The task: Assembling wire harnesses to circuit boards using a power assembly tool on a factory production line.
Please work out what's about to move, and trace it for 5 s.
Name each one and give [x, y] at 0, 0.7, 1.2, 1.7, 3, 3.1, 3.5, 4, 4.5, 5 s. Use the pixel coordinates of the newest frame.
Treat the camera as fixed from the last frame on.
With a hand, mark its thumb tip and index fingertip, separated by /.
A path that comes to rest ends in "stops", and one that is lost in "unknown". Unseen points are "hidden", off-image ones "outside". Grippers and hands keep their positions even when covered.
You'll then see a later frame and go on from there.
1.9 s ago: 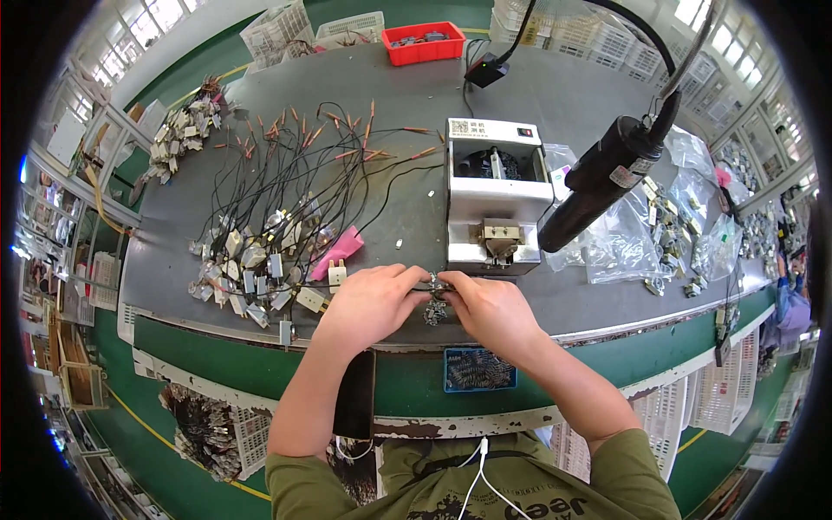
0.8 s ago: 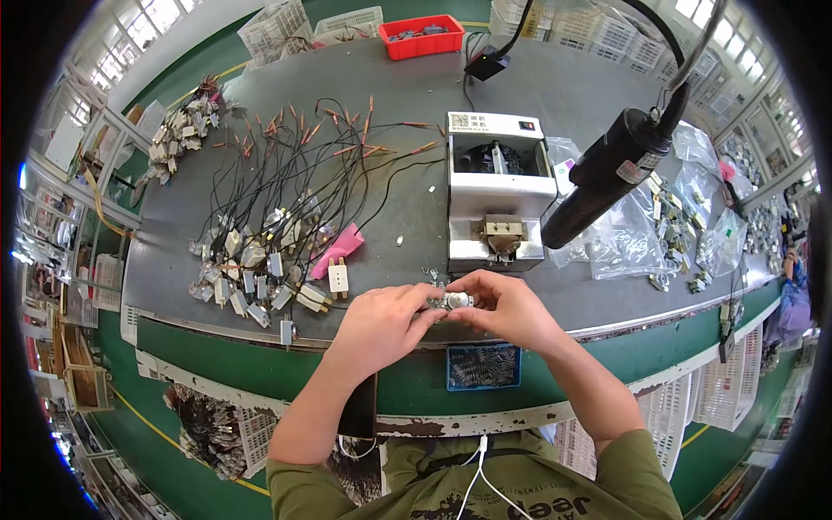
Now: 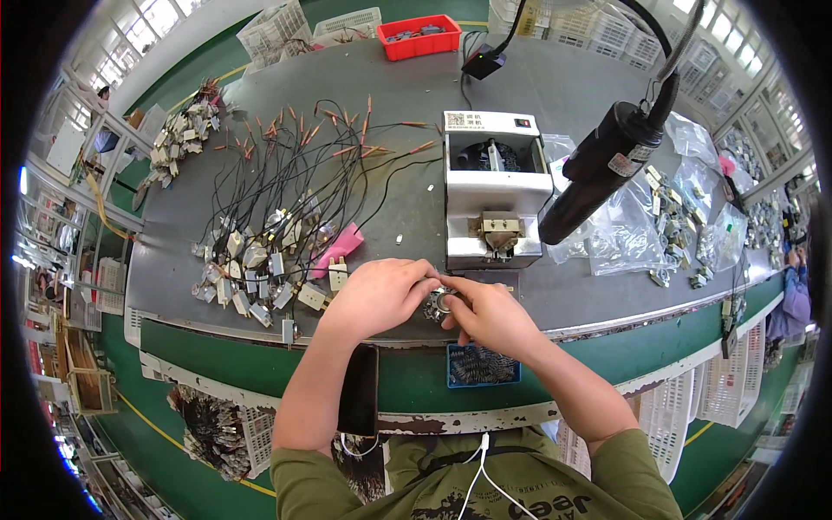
black electric screwdriver: [602, 166] [602, 166] [602, 166] [602, 166] [633, 210] [632, 222] [631, 231] [596, 208] [583, 212] [600, 260]
round metal cap with black wire: [441, 298] [476, 317] [495, 299] [509, 335] [497, 293] stops
left hand: [432, 286]/[426, 279] [440, 333]/[439, 317] [463, 334]/[460, 314] [440, 358]/[441, 332] [485, 309]/[494, 284] stops
right hand: [449, 300]/[439, 282] [470, 337]/[460, 301] [487, 315]/[487, 279] [508, 352]/[490, 317] [583, 230]/[631, 124] [631, 233]/[632, 123] [635, 270]/[683, 117] [549, 191]/[654, 129] [513, 204]/[618, 120] [540, 255]/[640, 167]

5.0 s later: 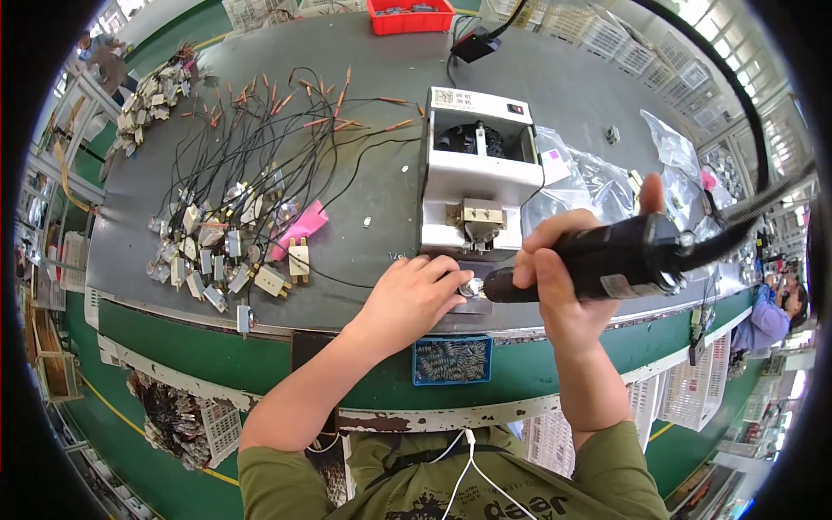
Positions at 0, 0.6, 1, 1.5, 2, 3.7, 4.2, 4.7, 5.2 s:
black electric screwdriver: [591, 264] [580, 260] [577, 264] [562, 266] [557, 265] [544, 262] [544, 261] [535, 263] [524, 271]
left hand: [460, 304]/[466, 278] [459, 304]/[467, 278] [460, 305]/[463, 281] [455, 307]/[461, 280] [368, 228]/[356, 219] [392, 269]/[386, 264] [391, 263]/[384, 254] [438, 298]/[444, 290] [442, 307]/[441, 296]
right hand: [530, 254]/[642, 172] [517, 255]/[616, 173] [507, 263]/[596, 181] [498, 261]/[599, 177] [492, 263]/[584, 177] [482, 263]/[565, 175] [482, 262]/[562, 176] [476, 262]/[558, 177] [471, 270]/[549, 181]

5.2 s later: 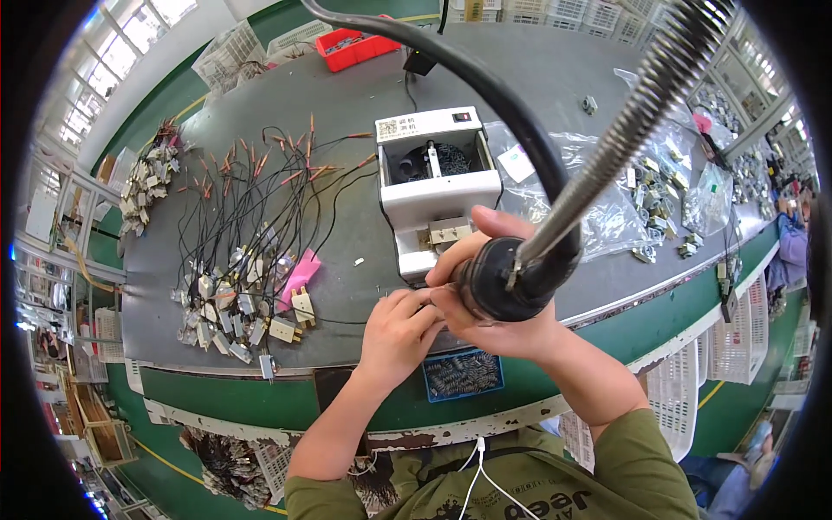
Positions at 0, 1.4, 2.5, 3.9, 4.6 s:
black electric screwdriver: [501, 279] [482, 189] [493, 262] [535, 271] [485, 196]
left hand: [442, 323]/[438, 314] [444, 322]/[446, 316] [442, 323]/[444, 315] [453, 322]/[456, 299] [269, 377]/[262, 351]
right hand: [439, 293]/[479, 195] [413, 226]/[457, 83] [430, 274]/[506, 149] [445, 287]/[544, 129] [593, 263]/[665, 187]

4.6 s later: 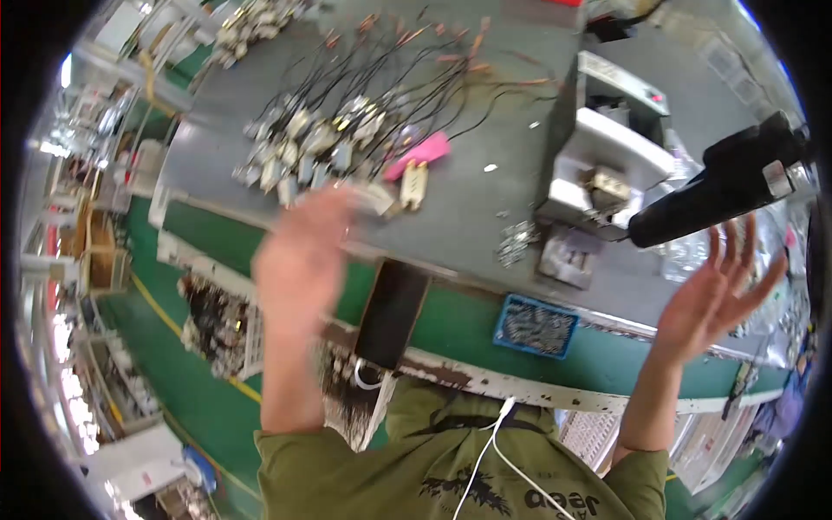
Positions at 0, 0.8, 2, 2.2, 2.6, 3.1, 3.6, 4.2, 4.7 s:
black electric screwdriver: [715, 191] [715, 191] [715, 191] [715, 191] [715, 191] [715, 191] [715, 191] [726, 200] [743, 231]
round metal cap with black wire: hidden hidden [459, 393] [565, 368] [616, 284] [565, 259] [560, 253] [565, 255] [571, 257]
switch housing with brass terminals: hidden hidden [461, 401] [555, 369] [603, 286] [552, 257] [555, 254] [573, 260] [573, 260]
left hand: [336, 246]/[345, 214] [251, 267]/[233, 259] [425, 162]/[420, 125] [431, 196]/[424, 154] [509, 284]/[541, 253] [502, 265]/[510, 252] [531, 268]/[541, 249] [554, 271]/[564, 246] [552, 272]/[567, 251]
right hand: [719, 272]/[776, 247] [677, 304]/[718, 281] [467, 393]/[431, 349] [547, 378]/[532, 336] [590, 313]/[589, 281] [568, 277]/[570, 253] [568, 272]/[571, 249] [658, 193]/[725, 129] [784, 270]/[750, 153]

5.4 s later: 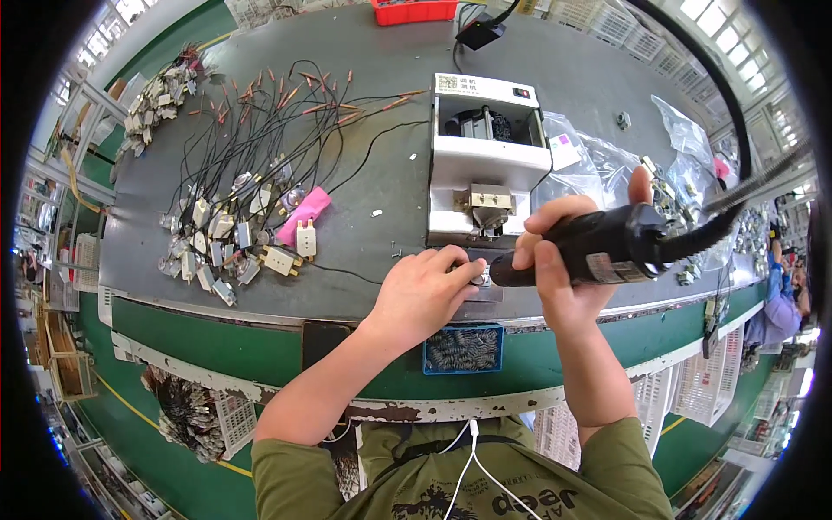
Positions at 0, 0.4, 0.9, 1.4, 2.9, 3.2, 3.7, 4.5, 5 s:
black electric screwdriver: [588, 248] [584, 239] [575, 254] [582, 246] [550, 246] [543, 239] [559, 245] [610, 135] [610, 135]
round metal cap with black wire: [482, 276] [483, 274] [483, 275] [484, 274] hidden hidden hidden [445, 284] [439, 285]
left hand: [470, 292]/[477, 271] [471, 292]/[478, 270] [471, 293]/[478, 269] [468, 293]/[482, 268] [467, 289]/[462, 265] [468, 290]/[463, 269] [464, 289]/[468, 268] [430, 303]/[441, 273] [425, 303]/[435, 273]
right hand: [528, 245]/[623, 162] [534, 224]/[641, 165] [512, 245]/[619, 158] [521, 263]/[610, 134] [482, 260]/[562, 133] [474, 247]/[569, 141] [487, 252]/[590, 150] [483, 302]/[483, 282] [616, 273]/[621, 263]

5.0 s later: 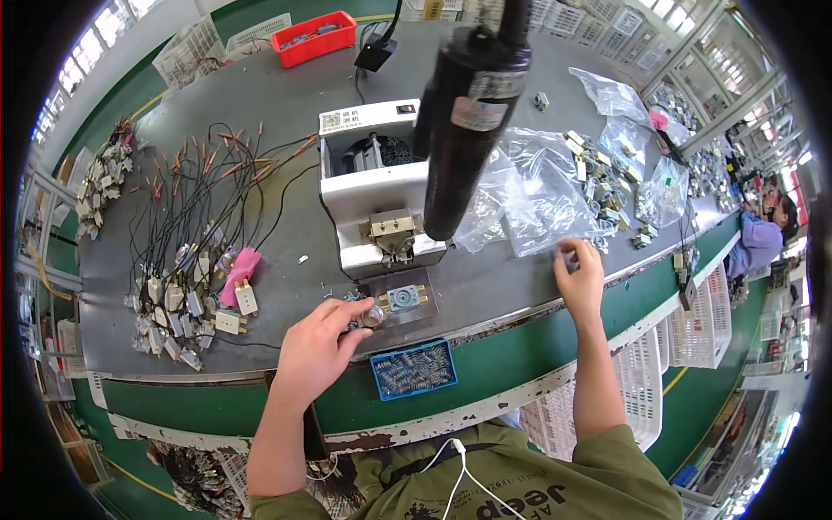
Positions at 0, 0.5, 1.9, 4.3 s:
round metal cap with black wire: [373, 316] [374, 318] [367, 319] [397, 330]
left hand: [364, 335]/[366, 306] [365, 337]/[367, 306] [361, 336]/[361, 307] [385, 351]/[388, 325]
right hand: [560, 257]/[563, 245] [557, 242]/[563, 236] [455, 327]/[446, 321] [413, 341]/[397, 311]

